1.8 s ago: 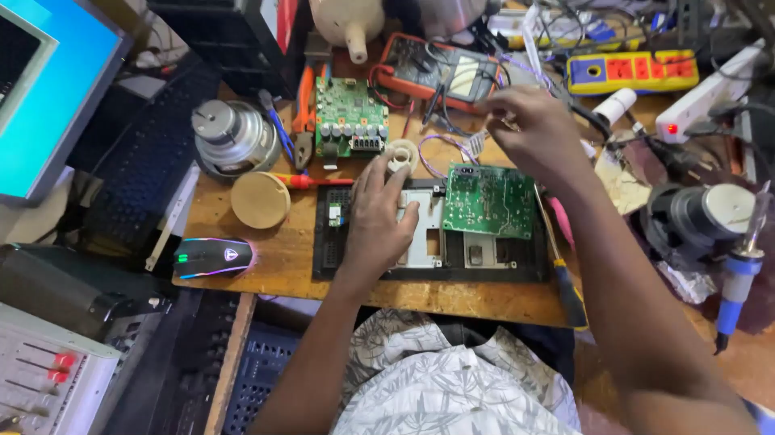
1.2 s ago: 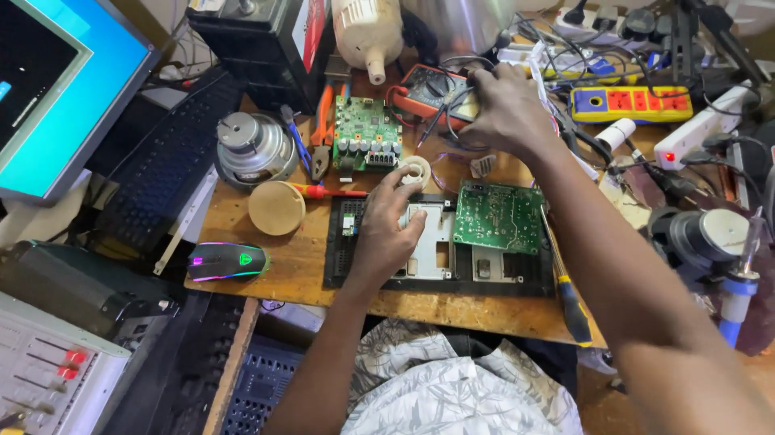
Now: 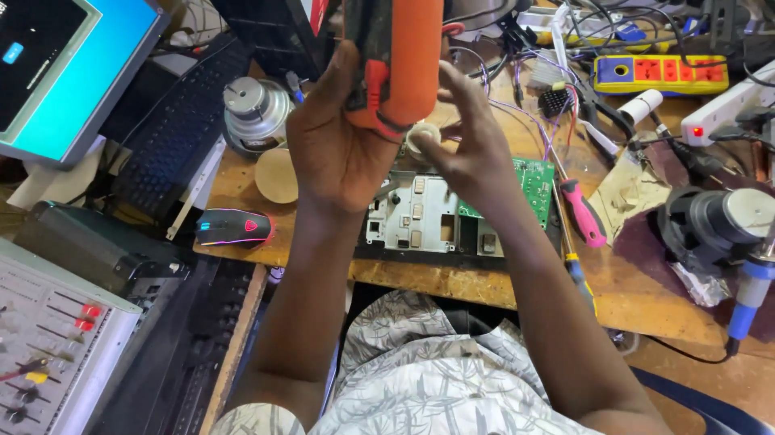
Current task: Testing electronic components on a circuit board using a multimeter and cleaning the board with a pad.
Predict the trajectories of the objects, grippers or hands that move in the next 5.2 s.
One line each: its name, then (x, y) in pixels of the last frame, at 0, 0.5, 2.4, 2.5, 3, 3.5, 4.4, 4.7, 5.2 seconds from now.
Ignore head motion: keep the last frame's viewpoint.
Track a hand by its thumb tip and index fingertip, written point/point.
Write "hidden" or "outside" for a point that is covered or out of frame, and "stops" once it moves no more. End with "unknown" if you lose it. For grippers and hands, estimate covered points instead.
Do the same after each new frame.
orange digital multimeter: (397, 54) (396, 108) (389, 199) stops
grey USB cable: (478, 24) (499, 100) (614, 2) (628, 4) (507, 108) (526, 151) (521, 188) (522, 216) (264, 243)
red test probe with lead: hidden (484, 160) (458, 177) stops
left hand: (346, 58)/(362, 39) (337, 169)/(362, 98) (373, 203)/(358, 176) (370, 198)/(358, 169) (450, 149)/(460, 145) (463, 165)/(471, 123) (485, 218)/(504, 221) (481, 206)/(499, 222) (290, 187)/(277, 197)
right hand: (412, 138)/(435, 64) (453, 114)/(444, 88) outside outside (492, 80)/(479, 95) (527, 129)/(517, 132) (559, 163)/(544, 139) (551, 178)/(551, 134) (549, 162)/(544, 163)

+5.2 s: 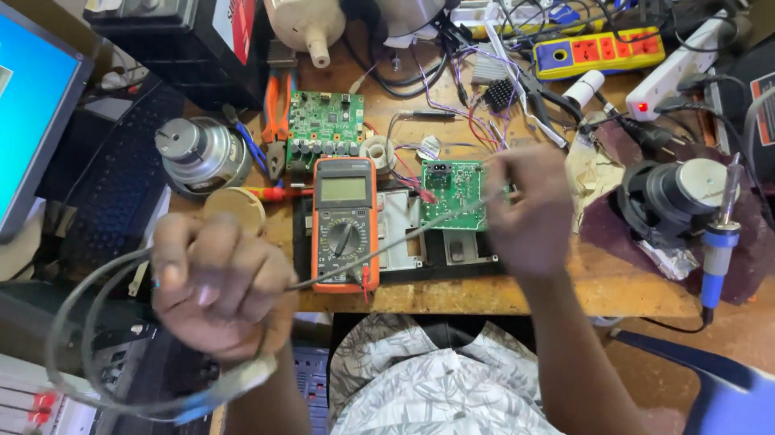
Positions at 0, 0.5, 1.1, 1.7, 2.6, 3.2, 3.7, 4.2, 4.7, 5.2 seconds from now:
orange digital multimeter: (345, 224) (345, 224) (345, 224) (345, 224) (345, 224) (345, 224) (345, 224) (345, 224) (334, 224) (326, 223)
grey USB cable: (182, 326) (438, 270) (436, 273) (433, 272) (436, 276) hidden hidden hidden hidden hidden
red test probe with lead: (418, 191) (418, 191) (418, 191) (418, 191) (418, 191) (418, 191) (418, 191) (418, 191) (418, 191) (399, 213)
black test probe with lead: (430, 115) (430, 115) (430, 115) (430, 115) (430, 115) (430, 115) (430, 115) (430, 115) (430, 115) (421, 132)
left hand: (194, 265)/(181, 278) (413, 215)/(418, 182) (435, 207)/(441, 190) (432, 205)/(438, 194) (432, 192)/(440, 199) outside (171, 2)/(161, 3) (257, 121)/(269, 100) (364, 237)/(342, 206) (411, 229)/(403, 205)
right hand: (493, 167)/(489, 168) (530, 191)/(513, 186) (515, 205)/(496, 199) (498, 212)/(480, 206) (462, 233)/(451, 231) (479, 260)/(462, 247) (485, 262)/(468, 251) (482, 258)/(466, 248) (444, 227)/(435, 203) (399, 227)/(394, 221)

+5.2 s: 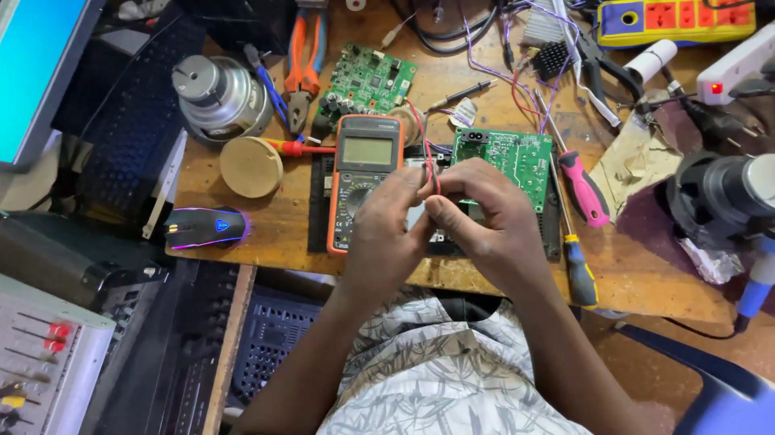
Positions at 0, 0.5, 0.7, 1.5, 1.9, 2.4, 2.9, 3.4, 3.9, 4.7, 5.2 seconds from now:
orange digital multimeter: (363, 181) (363, 181) (363, 181) (363, 181) (363, 181) (356, 187) (346, 185) (333, 184) (336, 199) stops
round tan cleaning pad: (251, 167) (251, 167) (251, 167) (251, 167) (251, 167) (251, 167) (251, 167) (251, 167) (248, 164) (359, 183) (377, 142)
red test probe with lead: (432, 181) (411, 171) (435, 109) (471, 275) (448, 268) (525, 205) (443, 228) (430, 220) (429, 228) (415, 241) (408, 236)
black test probe with lead: (464, 94) (449, 112) (458, 103) (468, 257) (466, 254) (573, 201) (455, 204) (414, 207) (417, 219) (402, 229) (396, 227)
left hand: (443, 201)/(437, 173) (435, 200)/(447, 187) (410, 188)/(414, 165) (498, 266)/(506, 220) (466, 213)/(490, 209) (350, 198)/(341, 189) (360, 204)/(348, 212) (361, 205)/(346, 211) (283, 187)/(237, 150) (349, 198)/(367, 163) (375, 171)/(389, 135)
right hand: (431, 197)/(427, 189) (435, 200)/(411, 162) (455, 128)/(445, 128) (501, 267)/(488, 246) (467, 275)/(466, 262) (556, 212)/(554, 197) (438, 208)/(426, 201) (398, 211)/(390, 193) (404, 220)/(394, 211) (383, 235)/(379, 198) (380, 239)/(376, 195)

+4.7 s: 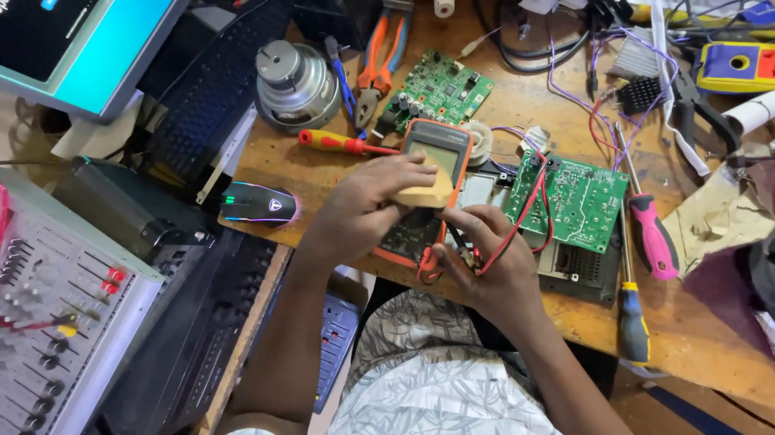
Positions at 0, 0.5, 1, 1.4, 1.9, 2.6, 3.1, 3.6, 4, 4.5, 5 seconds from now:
orange digital multimeter: (424, 199) (424, 199) (424, 199) (424, 199) (424, 199) (419, 193) (413, 194) (417, 187) (411, 203) (410, 186) (411, 188)
round tan cleaning pad: (424, 187) (449, 150) (394, 182) (413, 178) (437, 191) (518, 155) (429, 124) (537, 130) (405, 158) (423, 201) (424, 188)
red test probe with lead: (472, 256) (465, 250) (510, 221) (568, 177) (614, 170) (624, 202) stops
black test probe with lead: (460, 242) (453, 238) (492, 210) (557, 172) (602, 216) (622, 236) stops
left hand: (410, 200)/(436, 169) (439, 178)/(461, 145) (385, 174)/(386, 149) (398, 182)/(396, 137) (420, 194)/(424, 158) (425, 199)/(397, 152) (428, 200)/(397, 148) (430, 198)/(398, 151) (426, 201)/(401, 161) (424, 206)/(394, 167) (409, 217)/(388, 177)
right hand: (438, 244)/(441, 207) (432, 246)/(439, 203) (482, 217)/(475, 192) (560, 185)/(579, 144) (596, 202)/(587, 212) (508, 166)/(522, 120) (434, 137)/(434, 119) (517, 154)/(539, 136) (429, 169)/(411, 149) (446, 208)/(430, 191) (439, 202)/(425, 181)

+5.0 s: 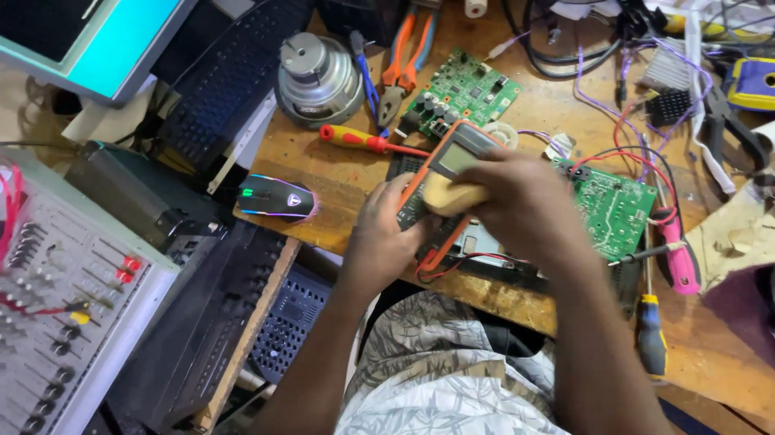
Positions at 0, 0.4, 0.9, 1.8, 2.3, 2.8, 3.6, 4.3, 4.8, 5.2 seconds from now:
round tan cleaning pad: (454, 193) (423, 210) (490, 140) (489, 176) (472, 164) (438, 206) (469, 209) (487, 223) (735, 271) (469, 174)
left hand: (434, 221)/(414, 179) (431, 223)/(416, 176) (404, 229)/(402, 184) (403, 228)/(403, 180) (408, 231)/(408, 184) (405, 232)/(404, 183) (410, 234)/(410, 185) (401, 216)/(397, 176) (386, 203)/(394, 186) (386, 197)/(396, 181)
right hand: (468, 208)/(455, 186) (444, 194)/(417, 185) (509, 165)/(480, 146) (488, 195)/(487, 167) (477, 184)/(459, 167) (459, 212)/(434, 194) (474, 227)/(453, 211) (502, 222)/(507, 184) (638, 221)/(624, 168) (612, 198)/(563, 180)

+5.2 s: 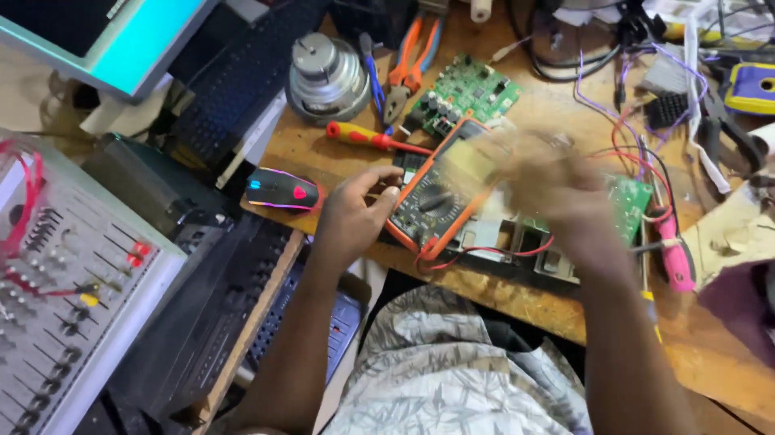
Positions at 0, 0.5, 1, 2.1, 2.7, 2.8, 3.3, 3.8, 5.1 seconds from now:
round tan cleaning pad: (472, 166) (457, 203) (376, 56) (389, 57) stops
red test probe with lead: (654, 217) (654, 217) (654, 217) (664, 223) (720, 172) (702, 180) (560, 260) (555, 241) (539, 227)
black test probe with lead: (654, 247) (654, 247) (654, 247) (688, 259) (752, 219) (744, 241) (648, 262) (660, 260) (676, 240)
left hand: (393, 194)/(402, 179) (423, 186)/(433, 145) (365, 70)/(350, 29) (433, 168)/(422, 142) (424, 169)/(420, 138) (441, 175)/(451, 148) (547, 272)/(576, 259) (549, 248)/(562, 245) (574, 225)/(583, 207)
right hand: (610, 193)/(563, 175) (486, 219)/(493, 173) (523, 235)/(511, 209) (681, 240)/(674, 217) (734, 204)/(763, 191) (720, 213)/(747, 204) (639, 284)/(658, 245) (657, 256)/(663, 241) (648, 222)/(659, 222)

